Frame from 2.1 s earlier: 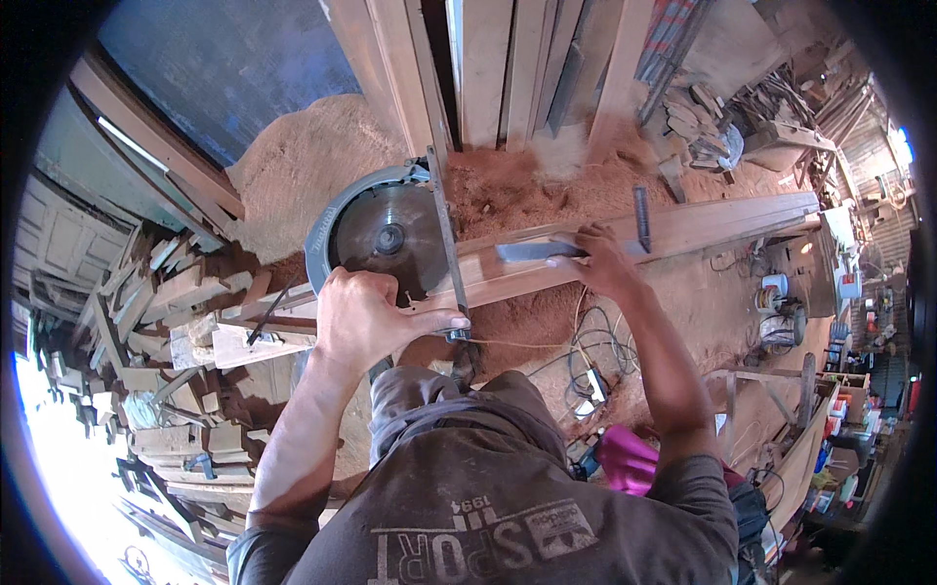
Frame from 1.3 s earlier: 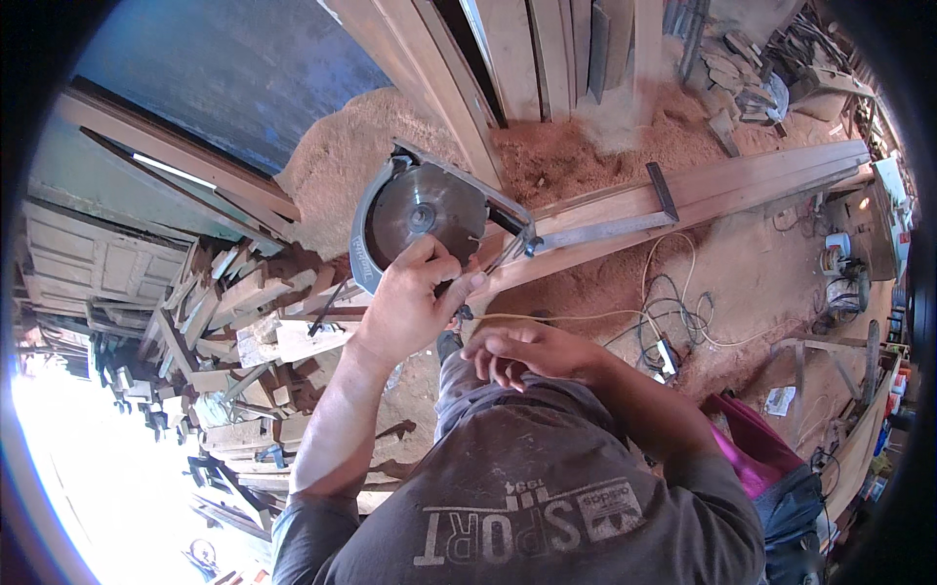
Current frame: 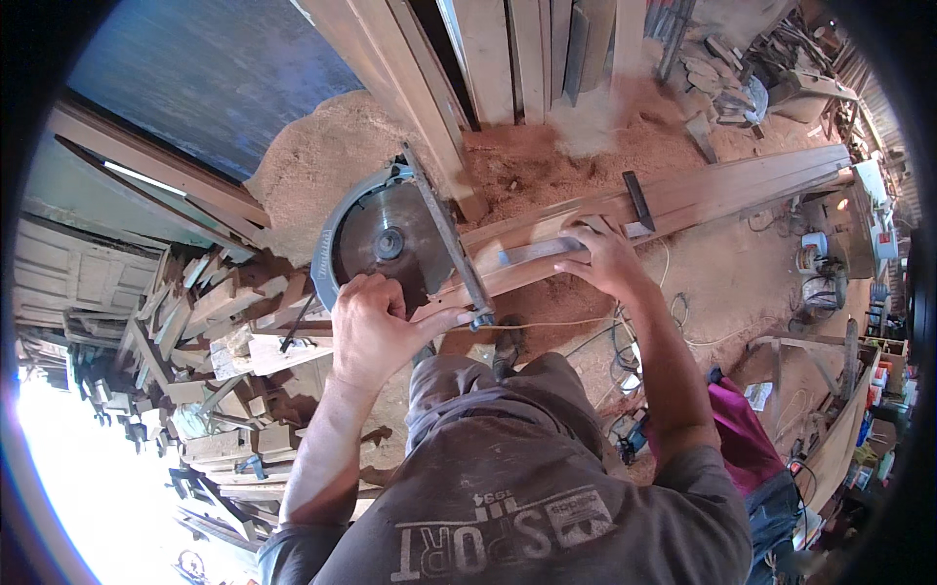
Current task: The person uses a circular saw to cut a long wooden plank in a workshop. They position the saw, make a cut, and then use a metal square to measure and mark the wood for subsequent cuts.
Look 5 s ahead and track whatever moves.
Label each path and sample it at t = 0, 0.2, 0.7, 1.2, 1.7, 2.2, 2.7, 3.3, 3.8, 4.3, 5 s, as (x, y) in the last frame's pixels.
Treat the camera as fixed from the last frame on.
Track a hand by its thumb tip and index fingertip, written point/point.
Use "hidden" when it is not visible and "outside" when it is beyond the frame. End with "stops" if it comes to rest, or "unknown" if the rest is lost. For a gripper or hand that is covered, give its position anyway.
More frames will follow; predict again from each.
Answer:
metal try square with black handle: (580, 243) (579, 241) (575, 195) (565, 190) (560, 190) (475, 333) (496, 299) (560, 193) stops
left hand: (458, 319)/(394, 325) (435, 332)/(375, 327) (439, 347)/(377, 335) (449, 341)/(375, 332) (450, 346)/(383, 335) (448, 332)/(379, 332) (447, 341)/(378, 332) stops
right hand: (564, 259)/(571, 231) (572, 257)/(572, 231) (586, 214)/(575, 181) (556, 207)/(542, 176) (548, 210)/(543, 173) (471, 357)/(472, 322) (497, 328)/(496, 297) (527, 215)/(542, 182) stops

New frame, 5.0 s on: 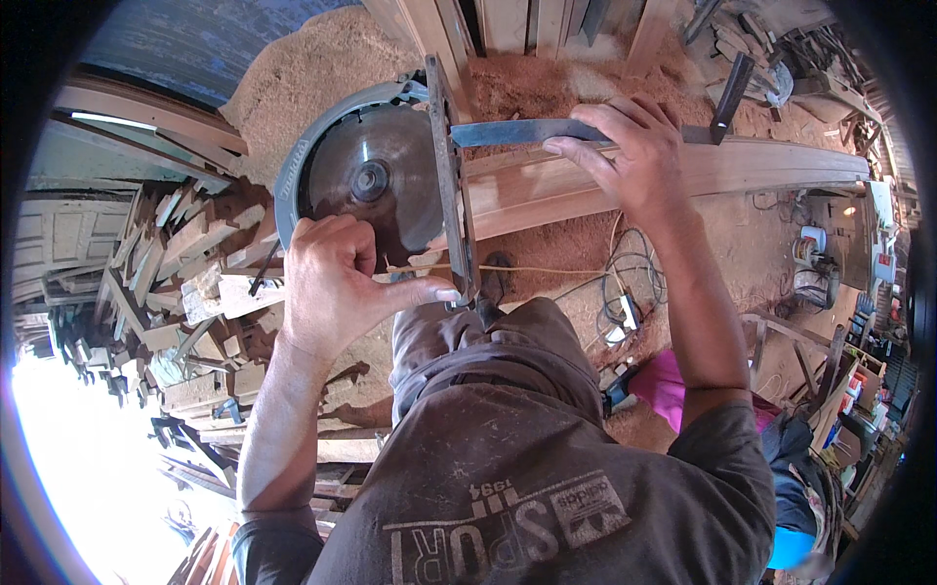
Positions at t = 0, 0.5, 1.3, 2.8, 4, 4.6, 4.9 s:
metal try square with black handle: (597, 132) (593, 133) (590, 133) (590, 133) (587, 140) (589, 135) (600, 154)
left hand: (447, 300)/(352, 283) (444, 297)/(353, 283) (400, 327)/(357, 296) (403, 326)/(356, 297) (404, 330)/(355, 300) (405, 325)/(353, 296) (394, 286)/(361, 254)
right hand: (554, 152)/(576, 119) (551, 151)/(574, 119) (556, 151)/(574, 120) (556, 150)/(574, 120) (559, 154)/(577, 125) (559, 150)/(578, 121) (559, 164)/(575, 139)

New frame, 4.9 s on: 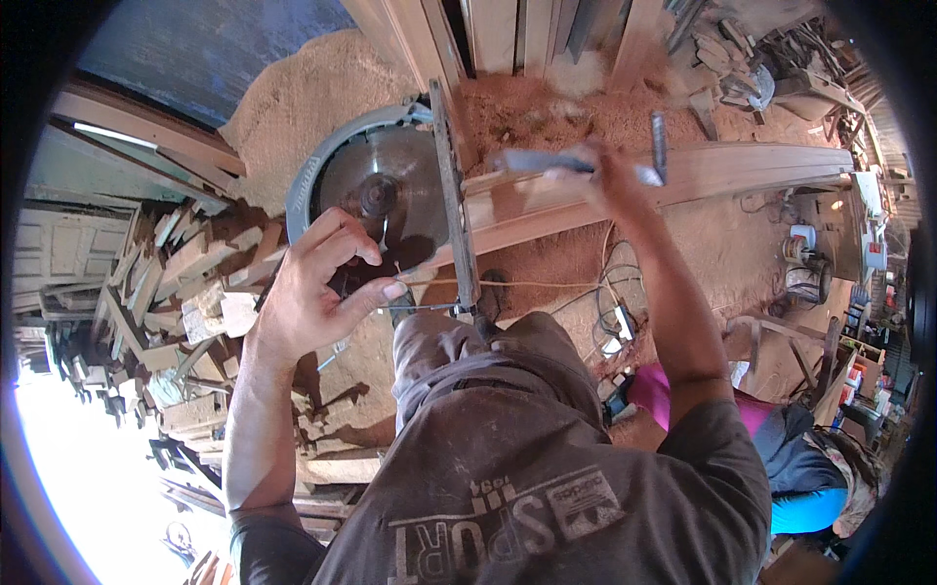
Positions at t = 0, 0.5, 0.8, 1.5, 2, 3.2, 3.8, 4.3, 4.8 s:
circular saw: (378, 197) (383, 197) (386, 195) (402, 187) (409, 189) (461, 197) (433, 190) (398, 203) (397, 206)
metal try square with black handle: (589, 167) (565, 208) (586, 200) stops
left hand: (403, 294)/(371, 264) (387, 253)/(355, 264) (434, 274)/(414, 269) (449, 280)/(435, 267) (457, 285)/(441, 268) (467, 291)/(477, 257) (458, 292)/(457, 255) (401, 311)/(381, 249) (289, 324)/(287, 279)
right hand: (550, 179)/(565, 155) (555, 204)/(563, 183) (539, 281)/(547, 270) (466, 290)/(432, 306) (467, 301)/(457, 291) (489, 293)/(499, 265) (532, 291)/(503, 299) (555, 276)/(533, 269) (598, 266)/(594, 262)

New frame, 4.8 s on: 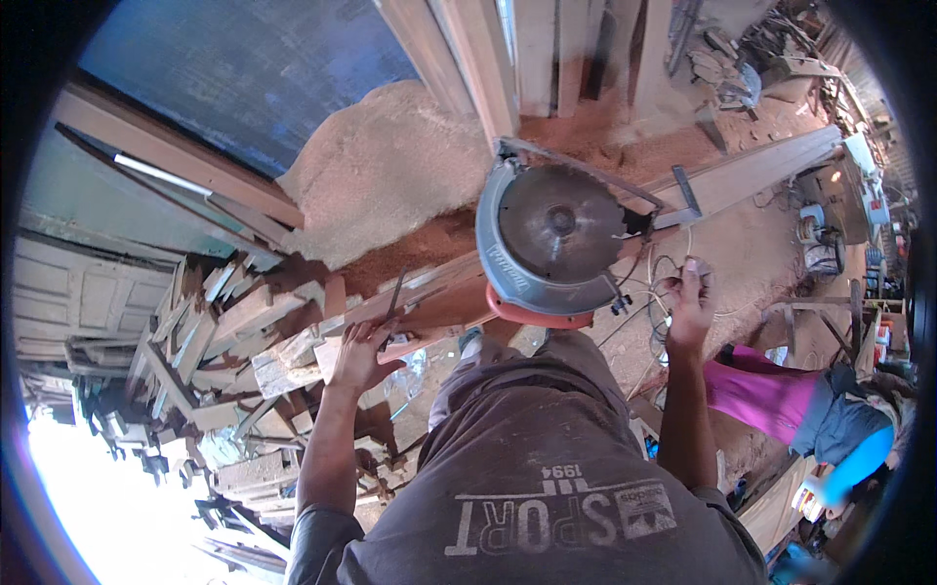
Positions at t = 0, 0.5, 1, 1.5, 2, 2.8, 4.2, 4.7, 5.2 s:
circular saw: (553, 234) (553, 234) (550, 232) (511, 258) (456, 286) (465, 285) (458, 299) (463, 291) (453, 297)
wooden saw guide fence with metal bar: (384, 328) (291, 241) (445, 239) (413, 258) (254, 404) (290, 376) (329, 329) (341, 298) (362, 289)
left hand: (402, 364)/(400, 319) (313, 243)/(306, 247) (501, 261)/(439, 241) (444, 270)/(408, 253) (268, 381)/(261, 381) (284, 374)/(298, 356) (315, 319)/(338, 307) (331, 282)/(353, 278) (361, 274)/(385, 272)
right hand: (691, 266)/(685, 264) (698, 242)/(700, 231) (621, 197)/(604, 220) (597, 230)/(569, 256) (520, 263)/(503, 252) (511, 324)/(509, 304) (507, 339)/(509, 320) (507, 334)/(514, 313) (494, 344)/(498, 315)

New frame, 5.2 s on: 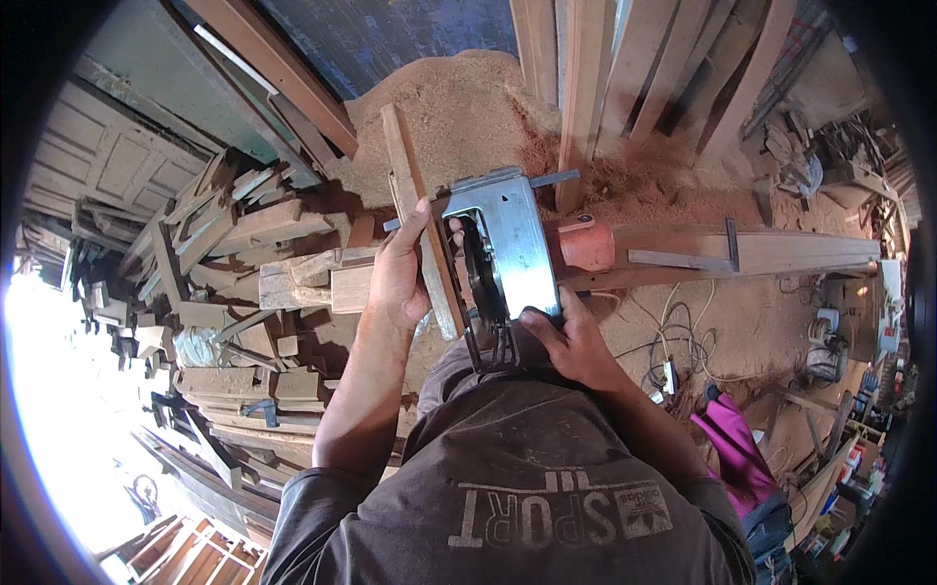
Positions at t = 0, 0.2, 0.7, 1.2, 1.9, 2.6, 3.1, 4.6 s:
circular saw: (504, 257) (508, 258) (529, 258) (529, 264) (536, 273) (331, 287) (308, 287) (292, 301)
metal try square with black handle: (688, 262) (688, 262) (688, 262) (688, 262) (688, 262) (686, 271) (682, 286) (496, 300)
wooden saw guide fence with metal bar: (419, 219) (427, 216) (449, 203) (454, 204) (510, 211) (268, 262) (235, 257) (220, 260)
left hand: (422, 204)/(445, 212) (436, 199)/(449, 207) (461, 188)/(472, 199) (469, 195)/(469, 202) (527, 212)/(492, 214) (276, 256)/(275, 262) (238, 246)/(245, 249) (212, 255)/(226, 259)
right hand: (526, 317)/(535, 292) (528, 316)/(537, 288) (680, 284)/(682, 247) (695, 286)/(685, 258) (697, 275)/(689, 256) (677, 289)/(687, 260) (684, 300)/(685, 281) (495, 308)/(514, 281)

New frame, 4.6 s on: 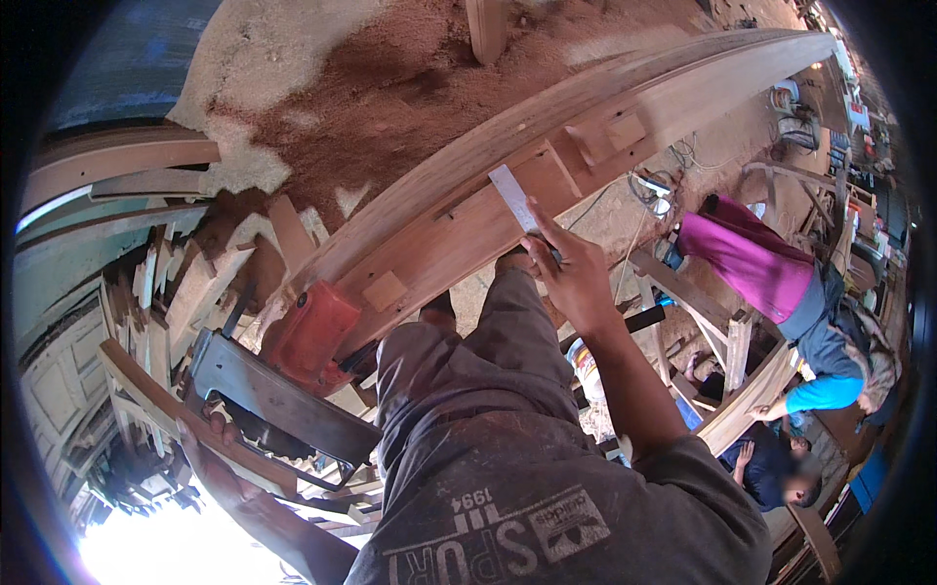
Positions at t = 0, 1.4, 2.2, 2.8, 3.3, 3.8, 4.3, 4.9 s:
circular saw: (286, 383) (287, 386) (291, 386) (291, 384) (291, 385) (288, 386) (297, 396) (508, 331)
metal try square with black handle: (556, 256) (553, 248) (554, 250) (554, 250) (553, 248) (555, 250) (564, 242) (671, 203)
wooden saw guide fence with metal bar: (190, 424) (190, 425) (191, 424) (192, 427) (194, 423) (193, 421) (219, 440) (341, 394)
left hand: (180, 432)/(192, 415) (180, 431)/(200, 416) (186, 428)/(196, 413) (183, 426)/(191, 409) (187, 424)/(194, 406) (191, 421)/(201, 399) (214, 430)/(215, 422) (354, 371)/(328, 359)
right hand: (529, 242)/(535, 196) (528, 237)/(532, 195) (529, 237)/(533, 195) (529, 237)/(535, 198) (531, 236)/(534, 197) (532, 235)/(536, 196) (537, 225)/(544, 184) (645, 198)/(649, 159)

